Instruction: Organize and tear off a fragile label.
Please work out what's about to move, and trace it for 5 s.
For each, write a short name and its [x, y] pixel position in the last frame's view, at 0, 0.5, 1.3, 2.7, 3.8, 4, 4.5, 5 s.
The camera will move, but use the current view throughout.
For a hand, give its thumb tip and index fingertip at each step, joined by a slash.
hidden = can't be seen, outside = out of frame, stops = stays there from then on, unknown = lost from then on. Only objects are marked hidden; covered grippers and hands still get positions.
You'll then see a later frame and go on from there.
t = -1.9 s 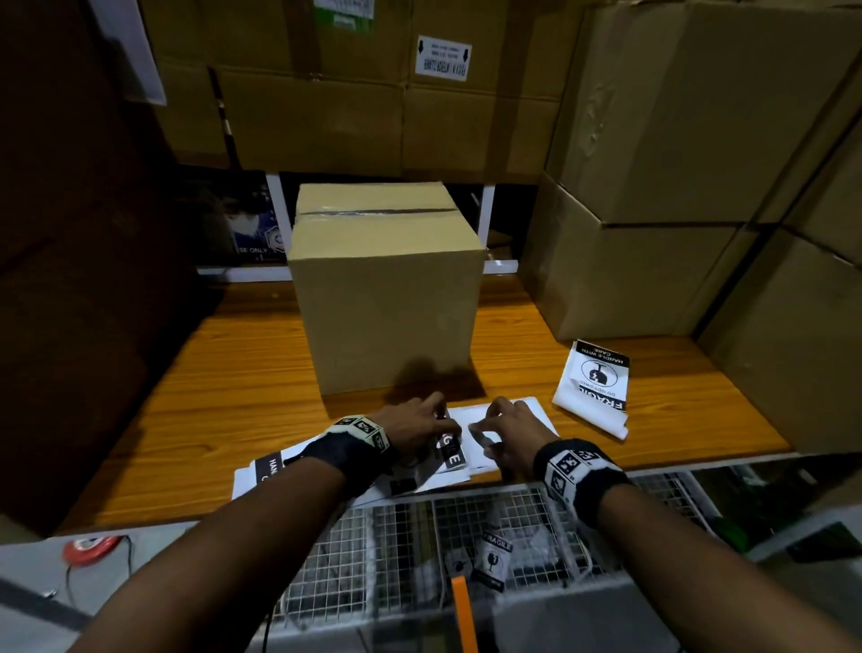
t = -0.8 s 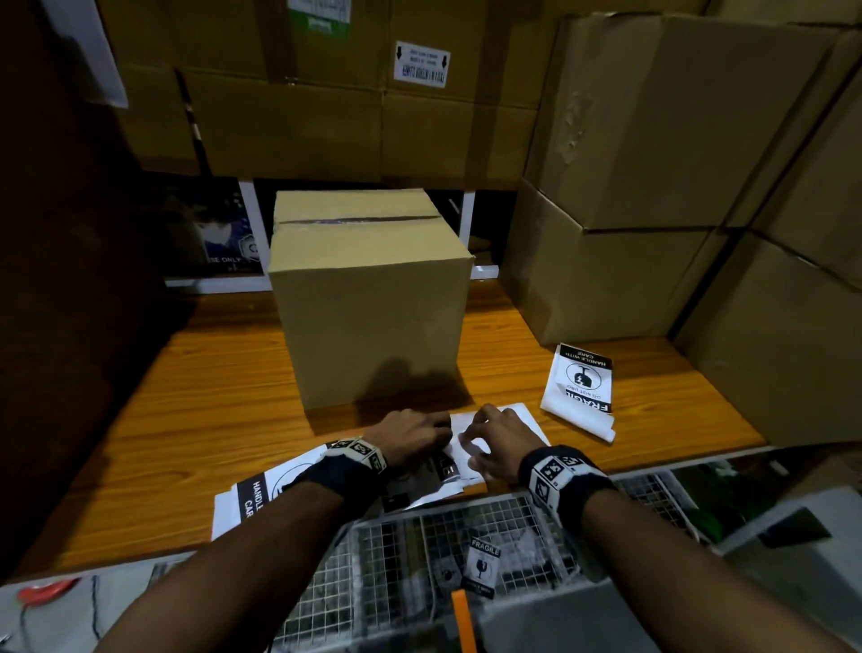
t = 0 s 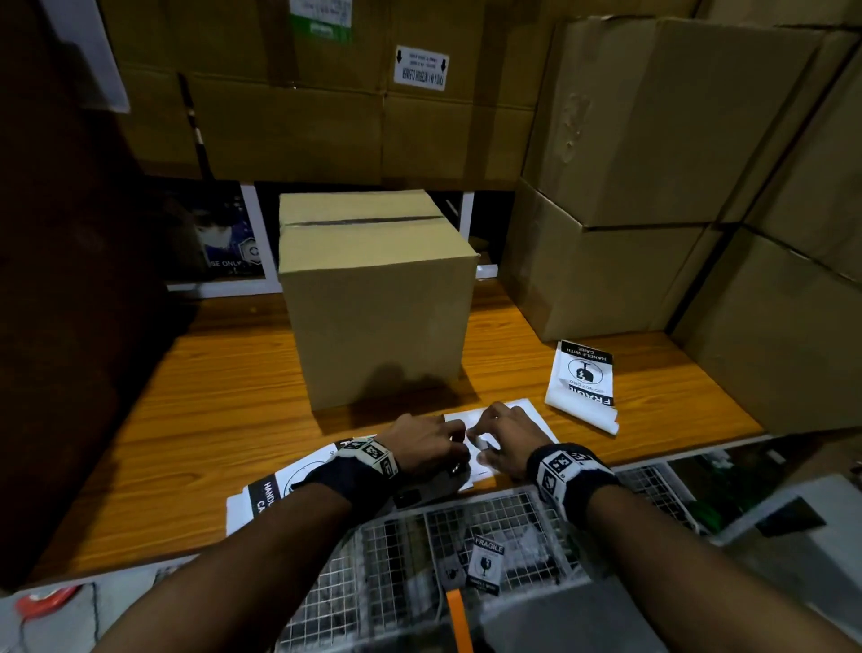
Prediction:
strip of fragile labels: [461, 464] [452, 462] [455, 457] [426, 450] [405, 460] [404, 459] stops
left hand: [456, 468]/[463, 456] [433, 458]/[438, 451] [456, 424]/[435, 437] [383, 438]/[369, 419] [354, 451]/[335, 429] [352, 452]/[335, 430] [341, 447]/[342, 444] [343, 415]/[351, 440]
right hand: [481, 455]/[477, 446] [482, 457]/[470, 442] [481, 455]/[463, 434] [473, 442]/[474, 438] [439, 457]/[422, 444] [432, 451]/[424, 446] [440, 449]/[430, 451] [428, 471]/[432, 450]

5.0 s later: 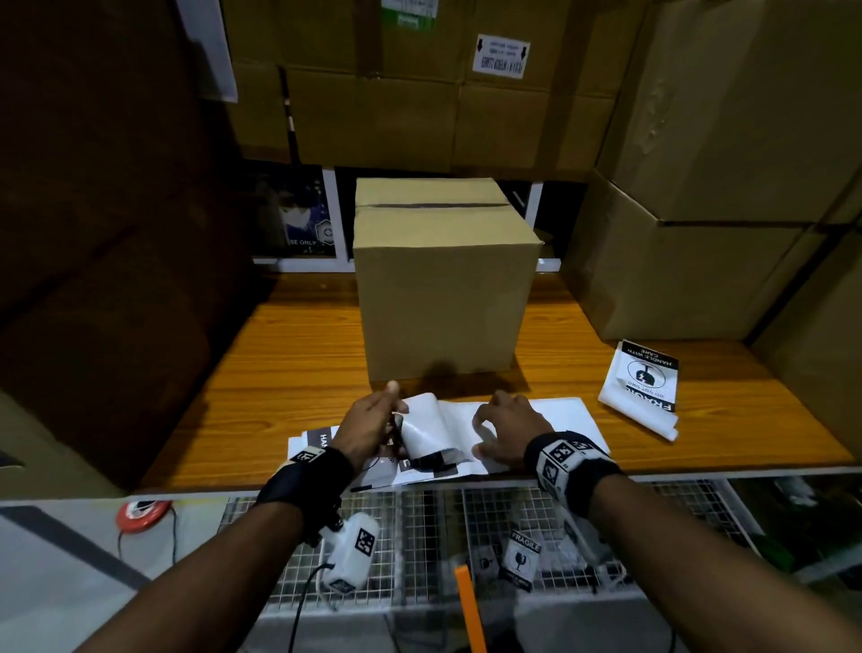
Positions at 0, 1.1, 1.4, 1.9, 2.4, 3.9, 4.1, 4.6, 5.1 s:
strip of fragile labels: [444, 434] [433, 436] [428, 436] [422, 435] [411, 436] [396, 437] [394, 437] [388, 430] [400, 426]
left hand: [398, 385]/[404, 409] [386, 431]/[373, 414] [378, 430]/[367, 414] [363, 430]/[357, 413] [364, 432]/[360, 419] [334, 428]/[332, 417] [332, 430]/[330, 415] [337, 408]/[339, 395] [353, 370]/[361, 348]
right hand: [473, 449]/[478, 430] [472, 442]/[463, 426] [471, 443]/[463, 425] [473, 443]/[464, 427] [446, 442]/[439, 423] [450, 442]/[434, 414] [449, 442]/[434, 415] [454, 435]/[446, 423] [463, 439]/[450, 427]

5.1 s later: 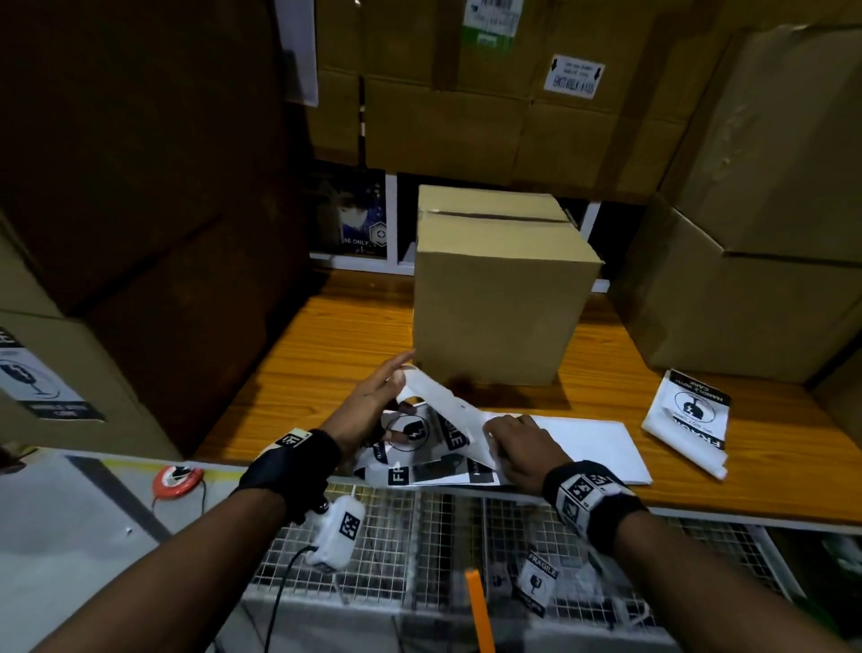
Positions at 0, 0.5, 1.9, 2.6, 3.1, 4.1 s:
strip of fragile labels: [442, 428] [457, 428] [463, 427] [428, 435] [421, 443] [423, 444]
left hand: [405, 368]/[413, 347] [422, 322]/[400, 308] [433, 460]/[440, 439] [397, 404]/[376, 412] [375, 425]/[357, 427] [368, 431]/[354, 434]
right hand: [501, 449]/[488, 436] [503, 397]/[497, 397] [522, 396]/[522, 394] [481, 387]/[469, 384] [464, 440]/[450, 423] [473, 462]/[455, 419]

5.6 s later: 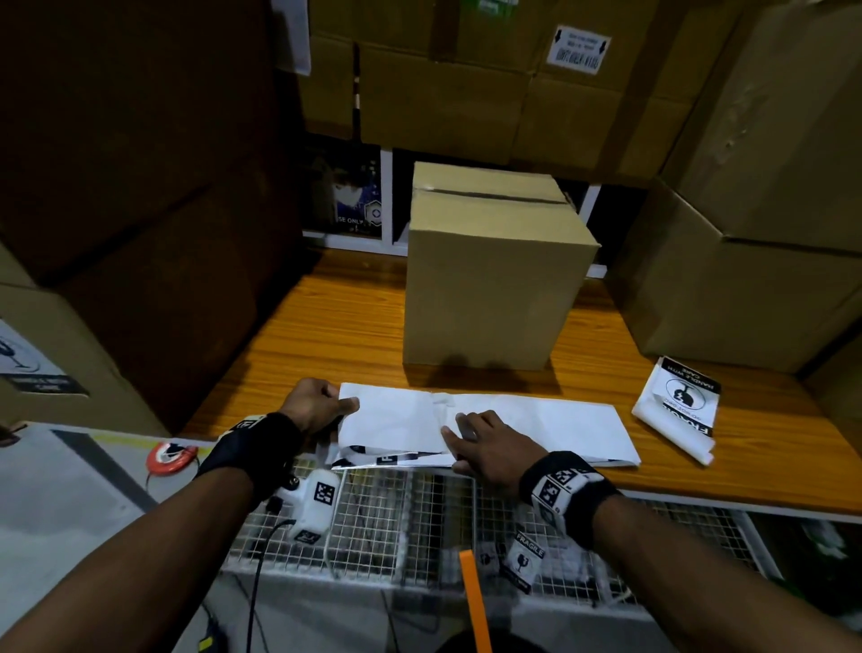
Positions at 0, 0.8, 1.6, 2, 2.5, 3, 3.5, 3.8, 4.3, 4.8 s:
strip of fragile labels: [420, 424] [414, 424] [411, 417] [419, 410] [436, 410] [439, 402] [459, 411] [458, 411] [442, 421] [447, 424]
left hand: [355, 402]/[334, 405] [351, 404]/[330, 405] [353, 390]/[335, 386] [402, 349]/[378, 328] [448, 355]/[416, 327] [428, 307]/[427, 340] [438, 440]/[443, 414] [439, 442]/[440, 422] [425, 410]/[427, 407] [436, 389]/[442, 381]
right hand: [455, 460]/[445, 424] [457, 458]/[446, 425] [447, 454]/[450, 421] [442, 447]/[457, 390] [451, 409]/[452, 403] [455, 389]/[452, 384] [501, 399]/[499, 423] [528, 386]/[529, 422] [464, 421]/[456, 407] [462, 414]/[447, 402]

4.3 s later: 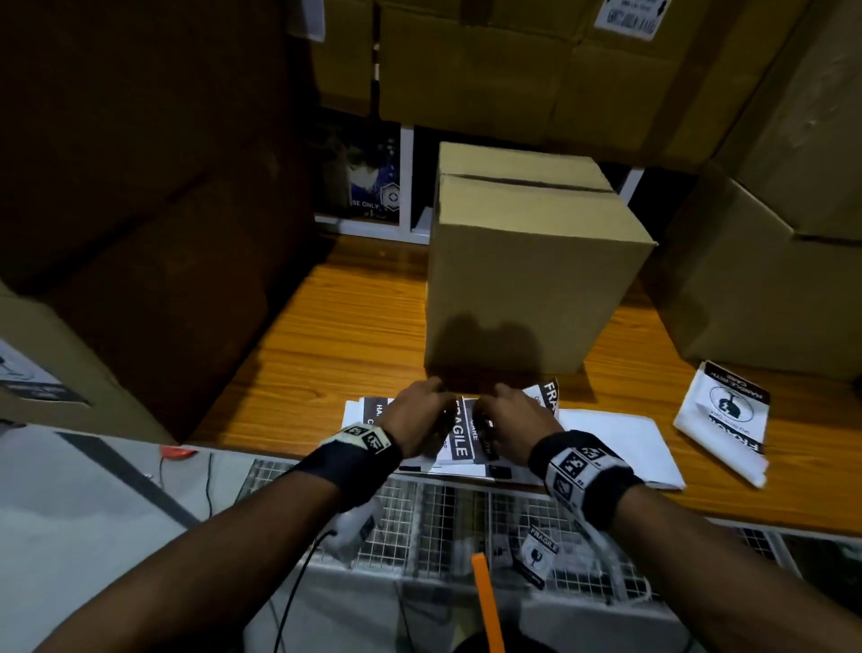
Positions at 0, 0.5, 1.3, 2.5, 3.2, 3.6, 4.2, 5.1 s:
left hand: [448, 419]/[449, 414] [459, 395]/[466, 386] [456, 399]/[458, 390] [456, 402]/[457, 399] [453, 402]/[470, 383] [460, 407]/[473, 392] [466, 406]/[488, 393] [454, 414]/[467, 402]
right hand: [491, 432]/[482, 416] [488, 424]/[472, 409] [485, 427]/[463, 401] [487, 428]/[470, 409] [486, 430]/[469, 410] [487, 430]/[477, 421] stops

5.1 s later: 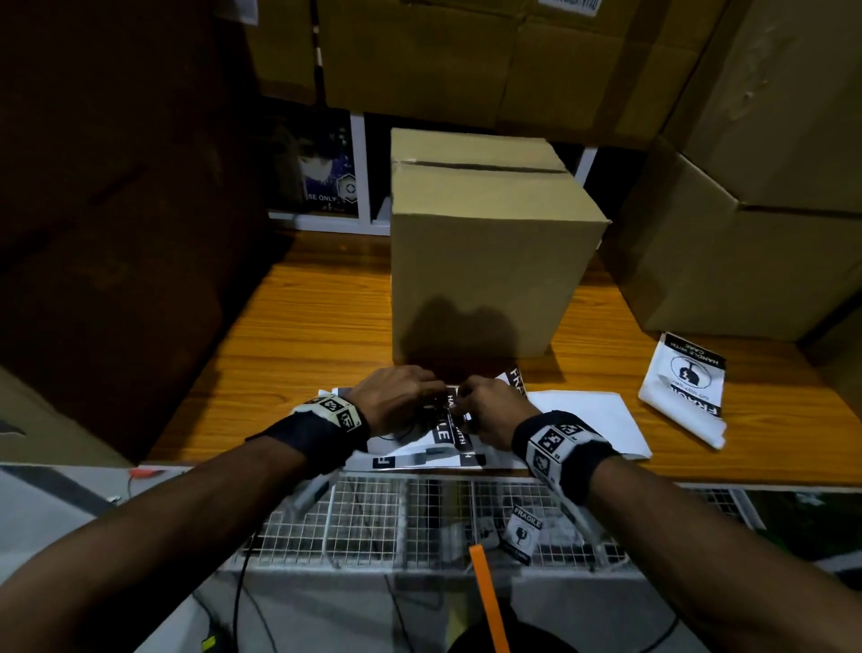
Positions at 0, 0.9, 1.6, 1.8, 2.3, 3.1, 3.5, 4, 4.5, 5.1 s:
left hand: [425, 407]/[438, 393] [443, 393]/[455, 387] [430, 413]/[434, 406] [422, 414]/[430, 406] [428, 422]/[440, 405] [444, 405]/[467, 395] [435, 418]/[445, 405] [432, 426]/[437, 416] [432, 425]/[443, 411] [446, 409]/[464, 399]

